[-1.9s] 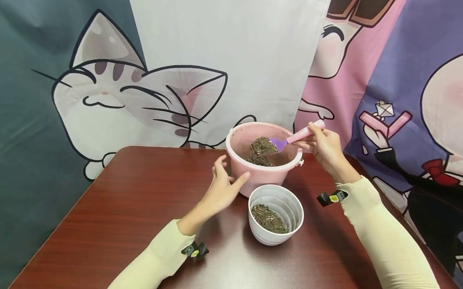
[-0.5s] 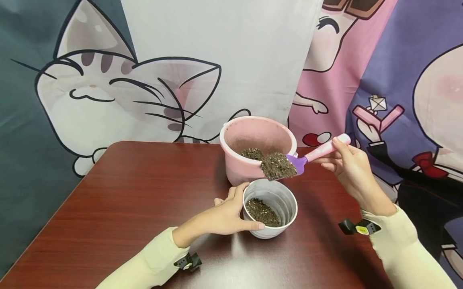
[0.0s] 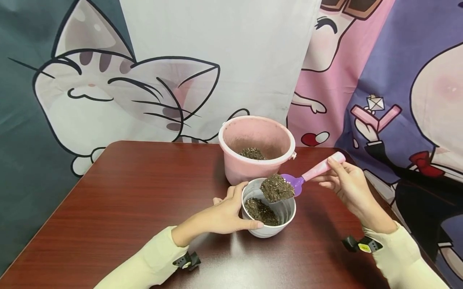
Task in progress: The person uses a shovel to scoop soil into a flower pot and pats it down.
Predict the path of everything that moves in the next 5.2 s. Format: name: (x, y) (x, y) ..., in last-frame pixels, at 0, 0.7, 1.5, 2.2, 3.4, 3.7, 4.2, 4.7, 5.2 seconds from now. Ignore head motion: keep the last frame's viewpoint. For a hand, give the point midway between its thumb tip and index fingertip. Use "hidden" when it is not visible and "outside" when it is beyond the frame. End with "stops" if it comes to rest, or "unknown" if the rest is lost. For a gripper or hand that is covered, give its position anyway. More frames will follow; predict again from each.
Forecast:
purple shovel with pink handle: (302, 179) (303, 177) (302, 170) (301, 168) (307, 153) (301, 145) (285, 133) (268, 134) (255, 137)
left hand: (255, 203) (255, 203) (254, 202) (252, 199) (236, 170) (230, 162) (226, 148) (228, 143) (228, 143)
right hand: (324, 164) (326, 160) (325, 151) (320, 145) (329, 137) (322, 132) (302, 122) (282, 118) (261, 120)

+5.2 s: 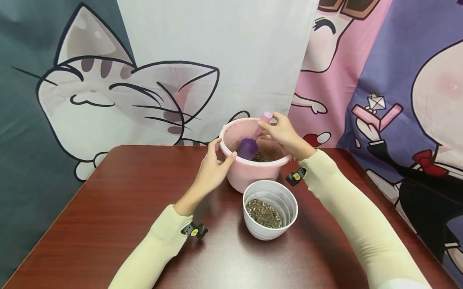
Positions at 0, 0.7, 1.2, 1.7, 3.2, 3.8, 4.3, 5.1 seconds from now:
purple shovel with pink handle: (255, 139) (251, 147) (251, 148) (248, 149) (256, 144) (262, 142) (267, 140) (288, 140)
left hand: (227, 146) (227, 146) (227, 146) (228, 146) (227, 145) (227, 145) (225, 147) (237, 170)
right hand: (260, 122) (254, 130) (252, 130) (249, 132) (267, 127) (277, 125) (283, 124) (304, 125)

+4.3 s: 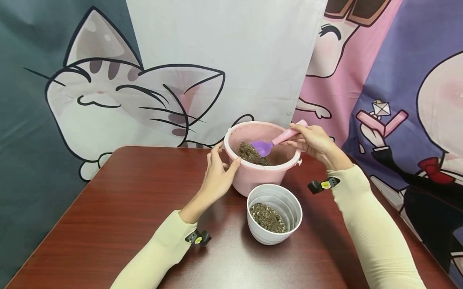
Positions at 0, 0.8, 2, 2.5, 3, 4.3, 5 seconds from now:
purple shovel with pink handle: (272, 144) (293, 144) (306, 186) (308, 183) (304, 175) (301, 167) (289, 131)
left hand: (230, 150) (242, 173) (264, 207) (265, 208) (265, 208) (245, 177) (229, 153)
right hand: (289, 128) (310, 129) (326, 169) (326, 166) (323, 160) (318, 145) (306, 118)

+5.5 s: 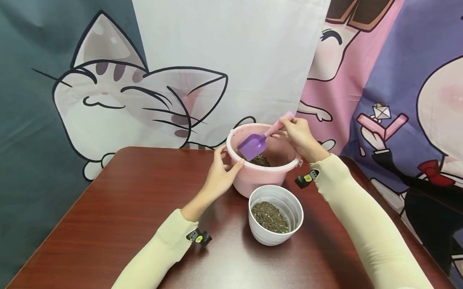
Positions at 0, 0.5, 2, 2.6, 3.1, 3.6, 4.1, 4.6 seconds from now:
purple shovel with pink handle: (265, 136) (259, 141) (256, 157) (259, 152) (264, 147) (273, 144) (281, 141) (295, 140)
left hand: (235, 153) (235, 152) (235, 152) (235, 152) (234, 152) (241, 165) (250, 181) (263, 202)
right hand: (276, 123) (266, 124) (258, 141) (267, 135) (274, 129) (287, 126) (298, 123) (313, 122)

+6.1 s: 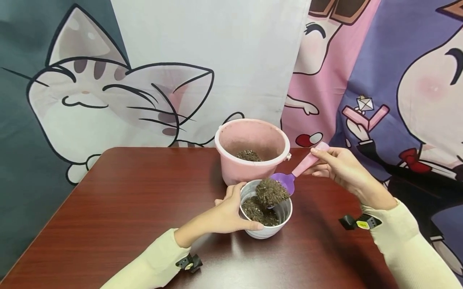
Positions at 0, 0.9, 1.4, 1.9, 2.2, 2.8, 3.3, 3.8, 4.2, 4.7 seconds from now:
purple shovel with pink handle: (293, 176) (290, 174) (290, 173) (289, 171) (291, 164) (284, 131) (260, 134) (249, 141) (248, 150) (245, 153)
left hand: (254, 204) (255, 205) (255, 205) (253, 202) (244, 180) (219, 143) (221, 146) stops
right hand: (310, 155) (304, 155) (306, 154) (304, 151) (310, 140) (301, 114) (276, 116) (258, 126) (250, 131) (246, 141)

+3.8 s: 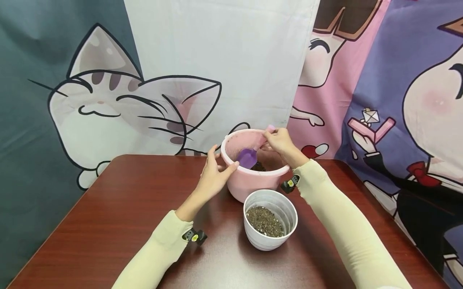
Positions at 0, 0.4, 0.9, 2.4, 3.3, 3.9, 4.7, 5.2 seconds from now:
purple shovel with pink handle: (255, 150) (253, 158) (250, 161) (256, 157) (268, 150) (277, 146) (289, 147) (298, 165)
left hand: (226, 154) (229, 153) (229, 153) (230, 153) (228, 157) (242, 189) (257, 212) (256, 212)
right hand: (263, 135) (255, 140) (251, 150) (265, 139) (281, 131) (292, 129) (307, 128) (315, 143)

